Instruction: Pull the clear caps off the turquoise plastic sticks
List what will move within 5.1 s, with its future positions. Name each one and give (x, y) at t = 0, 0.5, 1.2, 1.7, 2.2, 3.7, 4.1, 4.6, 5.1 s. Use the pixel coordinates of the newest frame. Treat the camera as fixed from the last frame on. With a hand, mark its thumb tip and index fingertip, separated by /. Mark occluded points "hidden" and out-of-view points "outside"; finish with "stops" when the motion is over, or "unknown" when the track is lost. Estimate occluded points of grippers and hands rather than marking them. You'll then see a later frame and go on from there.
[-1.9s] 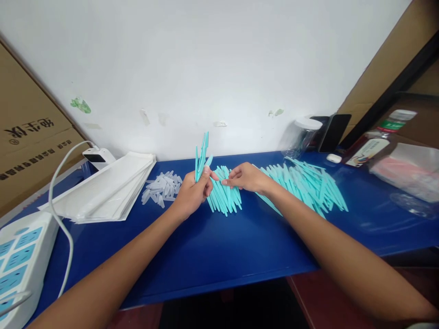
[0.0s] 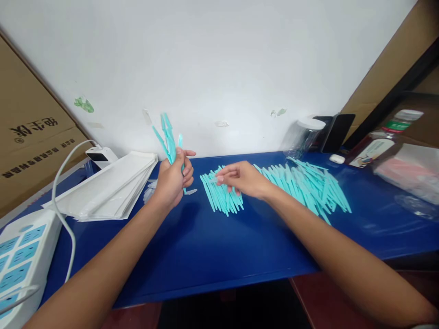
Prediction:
bunch of turquoise sticks: (171, 151) (198, 163) (208, 169) (209, 169) (210, 170) (205, 173) (203, 171) (215, 181) (218, 183)
left hand: (185, 143)/(195, 156) (209, 161)/(217, 172) (217, 169)/(219, 186) (218, 174)/(209, 190) (218, 180)/(215, 191) (209, 169)/(213, 178) (205, 171)/(205, 183) (220, 192)/(209, 196) (224, 193)/(212, 199)
right hand: (216, 178)/(214, 177) (214, 168)/(213, 168) (218, 161)/(225, 168) (219, 162)/(219, 166) (217, 165)/(218, 180) (220, 185)/(232, 187) (219, 185)/(231, 188) (222, 185)/(232, 189) (223, 189)/(232, 190)

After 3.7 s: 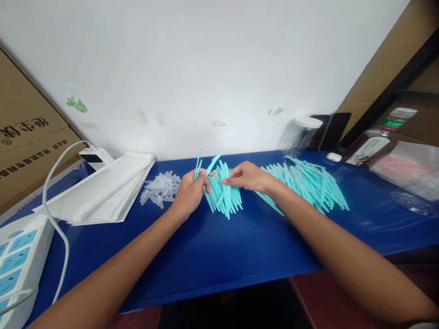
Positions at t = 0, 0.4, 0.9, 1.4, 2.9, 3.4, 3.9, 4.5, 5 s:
bunch of turquoise sticks: (204, 173) (202, 171) (214, 182) (217, 183) (201, 168) (204, 168) (211, 170) stops
left hand: (208, 169)/(212, 178) (204, 171)/(204, 183) (220, 193)/(209, 197) (223, 193)/(212, 200) (199, 175)/(197, 181) (209, 173)/(201, 181) (218, 175)/(212, 182) (213, 171)/(216, 184) (215, 168)/(218, 189)
right hand: (219, 185)/(232, 187) (219, 185)/(231, 188) (221, 185)/(232, 189) (222, 189)/(231, 190) (234, 179)/(243, 186) (231, 176)/(241, 182) (216, 165)/(220, 175) (211, 173)/(217, 175) (213, 169)/(215, 173)

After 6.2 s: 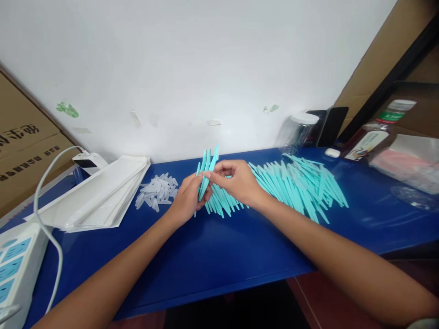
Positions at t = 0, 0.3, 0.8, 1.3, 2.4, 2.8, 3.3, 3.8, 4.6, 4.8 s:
bunch of turquoise sticks: (206, 175) (206, 176) (205, 176) (213, 166) (208, 174) (208, 172) (197, 173) (190, 181) (189, 190) (188, 193)
left hand: (208, 174)/(210, 189) (204, 171)/(211, 188) (205, 172)/(215, 190) (198, 172)/(204, 177) (214, 175)/(222, 170) (212, 175)/(219, 172) (203, 174)/(206, 179) (195, 177)/(197, 182) (189, 182)/(183, 184) (190, 182)/(184, 190)
right hand: (203, 176)/(211, 181) (204, 172)/(212, 179) (205, 171)/(212, 184) (209, 164)/(215, 174) (205, 173)/(210, 179) (209, 173)/(212, 189) (218, 170)/(218, 178) (223, 165)/(224, 171) stops

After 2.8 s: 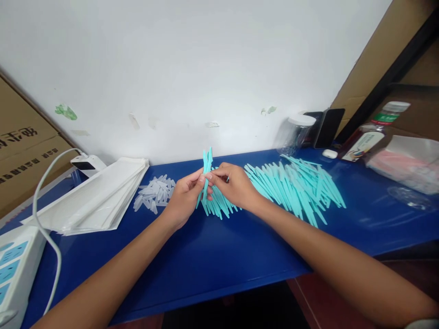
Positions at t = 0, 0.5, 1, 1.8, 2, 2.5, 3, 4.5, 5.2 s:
bunch of turquoise sticks: (206, 174) (196, 174) (189, 182) (188, 191) (187, 194) (185, 196) (188, 197) hidden hidden
pile of clear caps: (154, 193) (154, 193) (154, 193) (154, 193) (154, 193) (154, 193) (154, 193) (154, 193) (142, 198)
left hand: (210, 176)/(217, 174) (202, 175)/(205, 181) (194, 179)/(196, 183) (187, 183)/(182, 186) (188, 183)/(183, 191) (180, 184)/(180, 186) (191, 191)/(185, 184) (180, 185)/(172, 192) (177, 176)/(171, 171)
right hand: (208, 175)/(211, 191) (216, 172)/(217, 179) (222, 166)/(222, 172) (223, 166)/(224, 173) (223, 166)/(224, 173) (223, 166)/(224, 174) (224, 167)/(225, 174) (225, 165)/(226, 173) (237, 155)/(236, 161)

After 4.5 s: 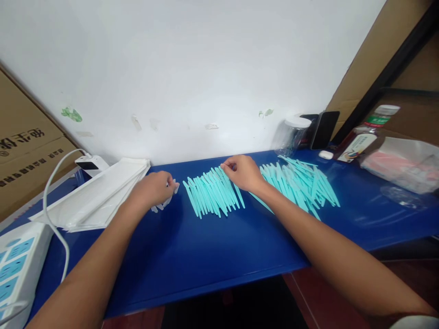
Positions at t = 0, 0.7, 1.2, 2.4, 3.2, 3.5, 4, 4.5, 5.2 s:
pile of clear caps: (160, 200) (144, 195) (137, 198) (141, 195) stops
handful of turquoise sticks: hidden (255, 190) (255, 190) (260, 186) (221, 187) (217, 180) (216, 171) (221, 165) (220, 165)
left hand: (180, 185)/(172, 192) (177, 176)/(171, 171) (166, 176)/(164, 174) (187, 172)/(185, 174) (203, 172)/(200, 188) (201, 169)/(198, 185) (194, 161)/(192, 170) (190, 164)/(189, 165) (188, 160)/(187, 161)
right hand: (223, 166)/(224, 173) (235, 156)/(234, 162) (239, 153)/(239, 160) (244, 182)/(247, 177) (216, 187)/(227, 204) (212, 180)/(218, 192) (212, 169)/(213, 179) (213, 163)/(225, 173) (213, 164)/(224, 174)

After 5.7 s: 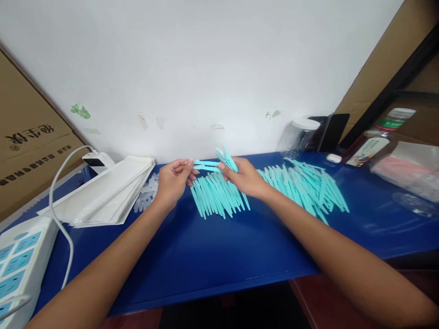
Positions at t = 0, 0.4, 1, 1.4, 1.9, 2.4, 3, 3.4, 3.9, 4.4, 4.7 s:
handful of turquoise sticks: (224, 166) (224, 166) (226, 164) (225, 166) (220, 176) (219, 178) (220, 178) (226, 171) (226, 175) (221, 184) (221, 184)
left hand: (197, 160)/(196, 166) (198, 161)/(197, 163) (198, 161)/(197, 164) (193, 158)/(197, 162) (196, 159)/(194, 167) (200, 163)/(198, 169) (189, 159)/(185, 160) (176, 181)/(166, 186) (193, 179)/(187, 183) (208, 192)/(204, 196) (208, 191)/(205, 195)
right hand: (217, 164)/(226, 176) (217, 165)/(223, 177) (218, 167)/(224, 175) (219, 166)/(224, 177) (214, 182)/(223, 190) (213, 195)/(222, 190) (216, 194)/(231, 190) (220, 183)/(232, 181) (218, 188)/(230, 184) (214, 197)/(229, 193) (212, 194)/(232, 188)

